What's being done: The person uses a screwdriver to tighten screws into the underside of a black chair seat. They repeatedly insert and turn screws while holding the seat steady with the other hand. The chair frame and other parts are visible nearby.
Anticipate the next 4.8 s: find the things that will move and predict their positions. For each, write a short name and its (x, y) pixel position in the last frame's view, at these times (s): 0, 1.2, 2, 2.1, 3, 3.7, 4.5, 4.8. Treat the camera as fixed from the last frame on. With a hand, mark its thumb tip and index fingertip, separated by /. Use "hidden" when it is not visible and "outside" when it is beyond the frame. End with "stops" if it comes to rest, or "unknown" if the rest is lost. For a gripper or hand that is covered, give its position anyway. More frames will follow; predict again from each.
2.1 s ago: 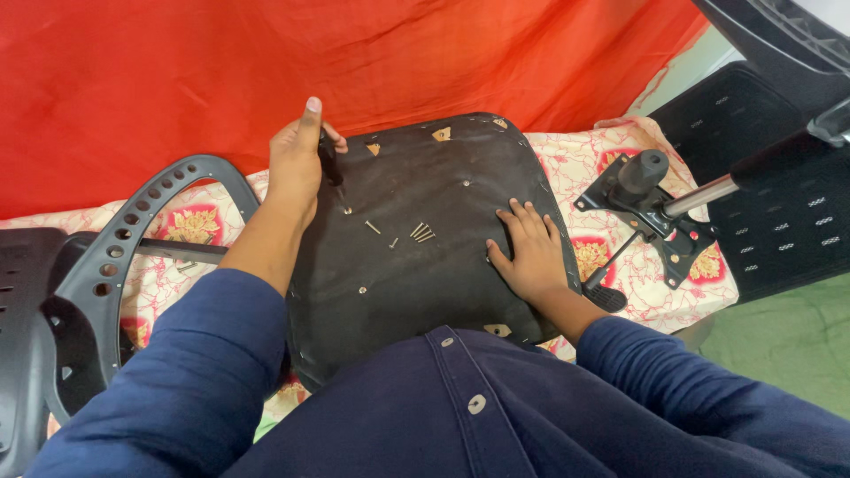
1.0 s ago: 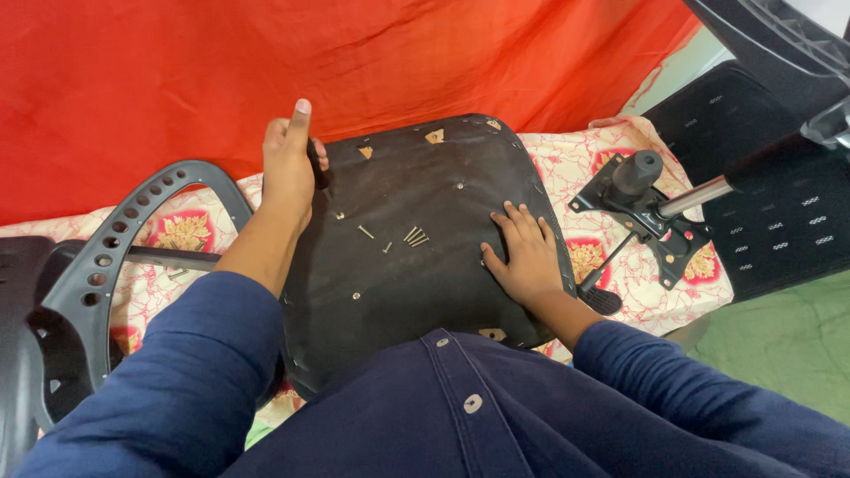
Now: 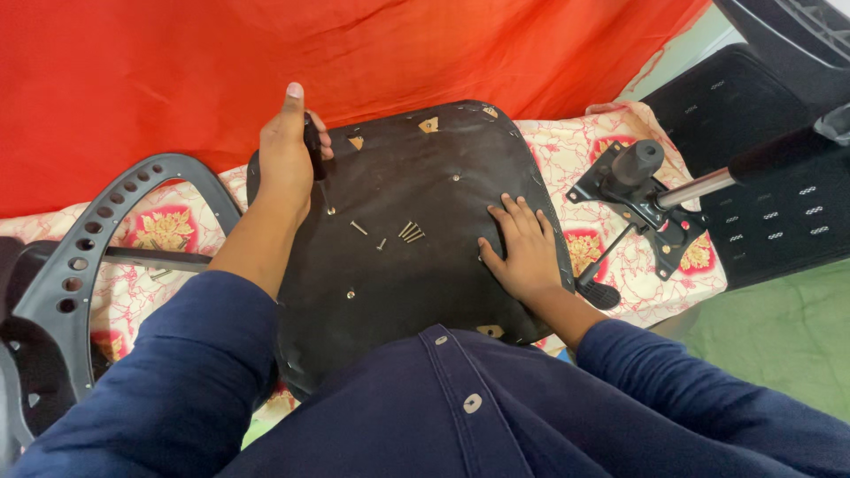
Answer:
left hand: (289, 86)/(317, 131) (286, 96)/(294, 130) (275, 94)/(298, 131) (274, 92)/(303, 132) (265, 91)/(298, 124) (296, 97)/(319, 136) (309, 85)/(326, 127) (291, 80)/(312, 118)

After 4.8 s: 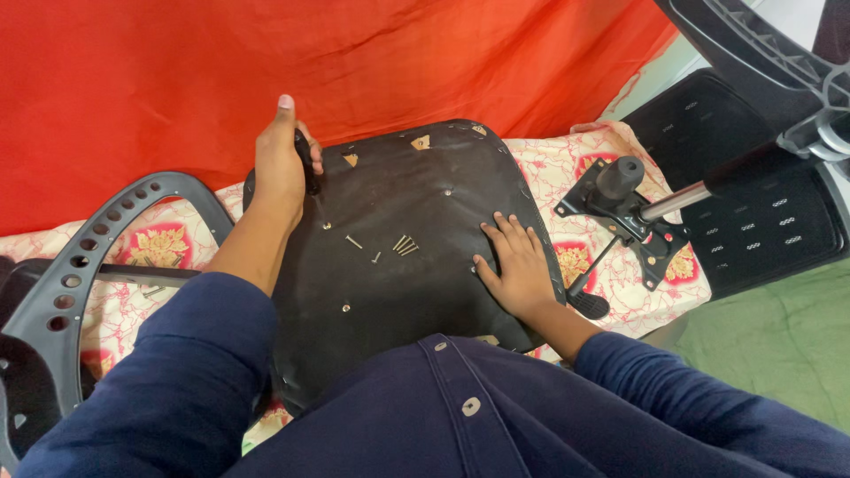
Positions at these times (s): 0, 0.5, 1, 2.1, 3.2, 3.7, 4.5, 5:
black-handled screwdriver: (309, 174) (309, 174) (312, 182) (318, 194) (316, 173) stops
left hand: (283, 98)/(303, 134) (288, 105)/(304, 138) (302, 111)/(302, 140) (319, 119)/(324, 148) (293, 109)/(320, 146) (310, 107)/(314, 136) (292, 106)/(306, 135) (286, 105)/(300, 134)

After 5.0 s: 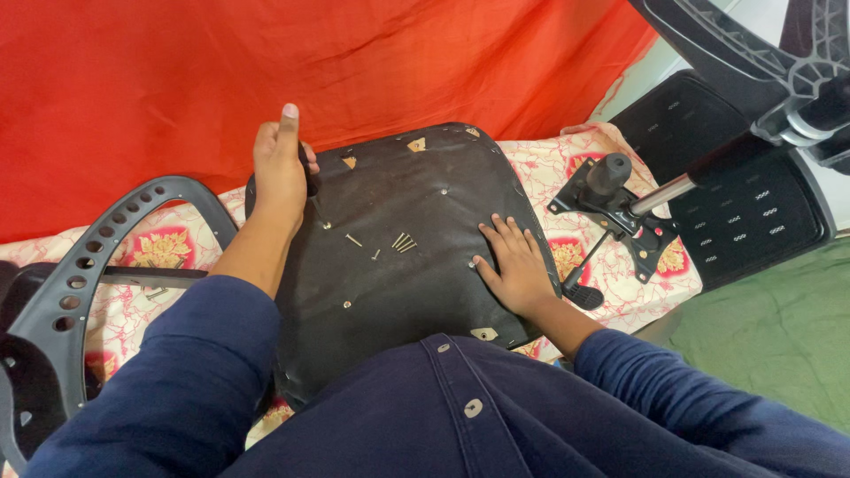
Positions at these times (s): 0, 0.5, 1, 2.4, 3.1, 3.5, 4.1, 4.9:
left hand: (284, 109)/(298, 138) (305, 111)/(312, 139) (291, 109)/(301, 137) (270, 106)/(302, 142) (283, 112)/(304, 147) (301, 115)/(293, 144) (300, 115)/(310, 147) (280, 106)/(304, 141)

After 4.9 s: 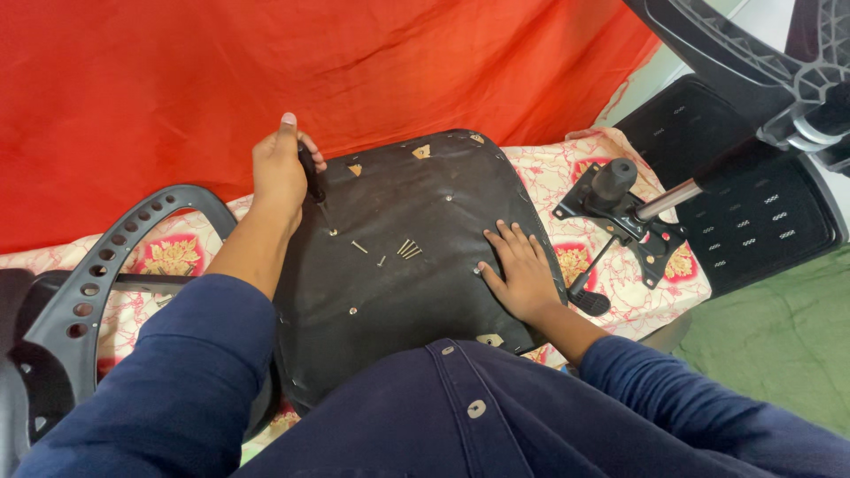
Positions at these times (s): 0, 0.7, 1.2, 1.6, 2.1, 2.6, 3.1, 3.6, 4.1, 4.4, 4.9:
left hand: (286, 112)/(310, 147) (281, 114)/(308, 151) (300, 120)/(316, 158) (290, 126)/(313, 167) (307, 134)/(326, 172) (303, 129)/(310, 160) (268, 121)/(295, 157) (298, 117)/(302, 148) (293, 107)/(306, 141) (315, 106)/(321, 137) (301, 103)/(322, 136)

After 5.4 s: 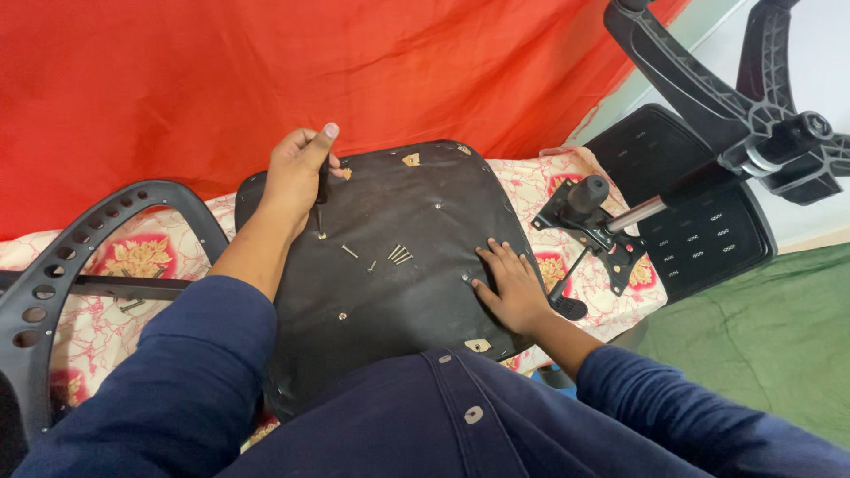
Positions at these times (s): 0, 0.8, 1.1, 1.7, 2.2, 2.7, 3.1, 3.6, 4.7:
left hand: (331, 126)/(328, 152) (316, 125)/(317, 154) (294, 120)/(316, 157) (317, 122)/(322, 155) (293, 121)/(310, 156) (316, 124)/(329, 161) (311, 122)/(315, 152) (293, 121)/(319, 158) (304, 128)/(308, 161)

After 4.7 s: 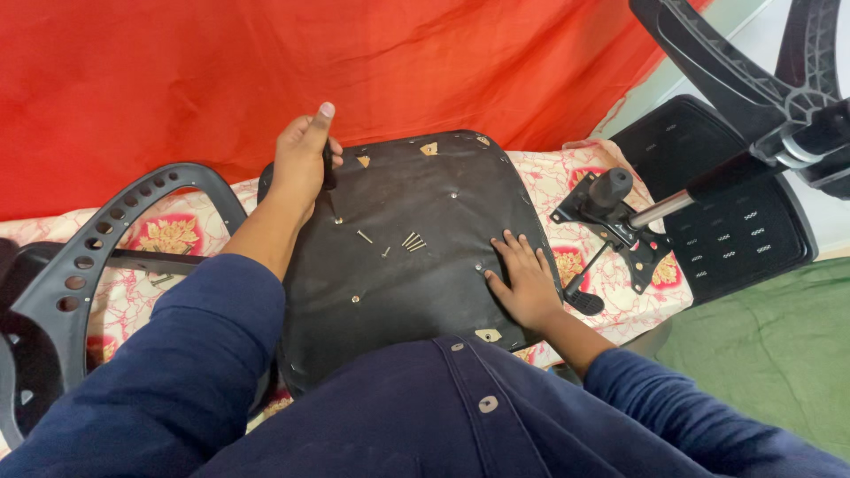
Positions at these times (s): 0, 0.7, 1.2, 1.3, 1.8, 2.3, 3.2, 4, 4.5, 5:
left hand: (326, 104)/(329, 137) (358, 120)/(345, 149) (326, 120)/(349, 163) (321, 121)/(341, 165) (318, 118)/(330, 155) (304, 110)/(310, 145) (306, 99)/(316, 130) (313, 113)/(319, 146) (322, 112)/(339, 152) (305, 105)/(320, 136)

